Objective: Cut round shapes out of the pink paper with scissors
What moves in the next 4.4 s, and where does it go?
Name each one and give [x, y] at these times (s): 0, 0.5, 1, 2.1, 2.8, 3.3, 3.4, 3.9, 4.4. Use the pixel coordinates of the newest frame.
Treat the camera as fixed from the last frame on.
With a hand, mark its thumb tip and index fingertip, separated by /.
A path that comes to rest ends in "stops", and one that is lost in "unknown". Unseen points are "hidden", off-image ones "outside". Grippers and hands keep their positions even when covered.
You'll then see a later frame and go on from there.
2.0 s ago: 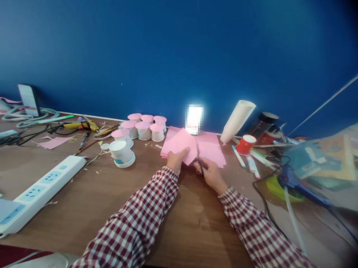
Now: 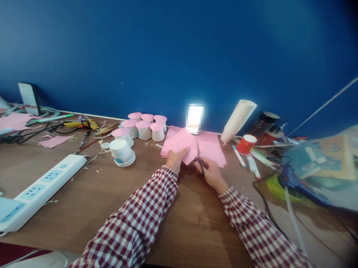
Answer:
black-handled scissors: [200, 160] [201, 160] [200, 161] [200, 160] [199, 161] [202, 158] [208, 156] [214, 153] [218, 154]
piece of pink paper: [183, 145] hidden hidden [182, 145] [180, 145] [170, 139] [176, 139] [193, 153] [201, 157]
right hand: [195, 163]/[195, 165] [196, 163]/[196, 165] [195, 162]/[196, 166] [195, 163]/[194, 163] [194, 164]/[192, 161] [196, 163]/[196, 157] [198, 160]/[200, 153] [203, 158]/[206, 151] [209, 154]/[212, 150]

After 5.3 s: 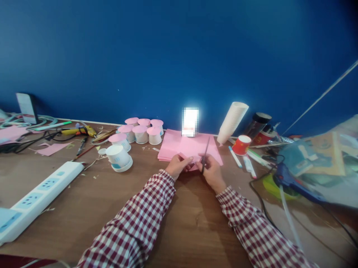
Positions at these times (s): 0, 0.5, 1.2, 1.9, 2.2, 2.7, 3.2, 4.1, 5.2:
black-handled scissors: [204, 158] [204, 158] [204, 158] [204, 158] [205, 158] [207, 157] [193, 165] [192, 166] [199, 163]
piece of pink paper: [192, 151] [190, 150] [190, 150] [190, 149] [191, 148] [192, 149] [174, 142] [173, 140] [185, 144]
left hand: [195, 157]/[191, 161] [195, 156]/[193, 159] [193, 156]/[191, 158] [192, 155]/[189, 155] [190, 156]/[190, 156] [192, 157]/[191, 158] [179, 149]/[178, 148] [181, 148]/[179, 148] [191, 153]/[191, 154]
right hand: [197, 162]/[199, 155] [195, 163]/[198, 156] [197, 163]/[198, 156] [198, 161]/[200, 154] [200, 161]/[202, 153] [201, 160]/[204, 153] [189, 170]/[188, 166] [188, 171]/[185, 168] [194, 164]/[192, 161]

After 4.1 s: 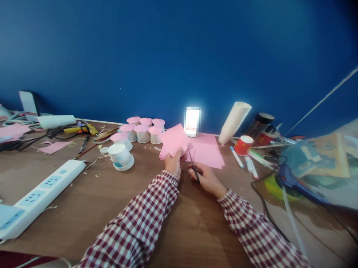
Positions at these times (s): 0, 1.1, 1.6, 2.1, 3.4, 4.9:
black-handled scissors: [194, 165] [201, 162] stops
piece of pink paper: [175, 140] [187, 144] [188, 145] [187, 146] stops
left hand: [182, 147]/[181, 148] [193, 153]/[192, 153] stops
right hand: [189, 171]/[187, 167] [195, 163]/[194, 160] [196, 162]/[197, 166] stops

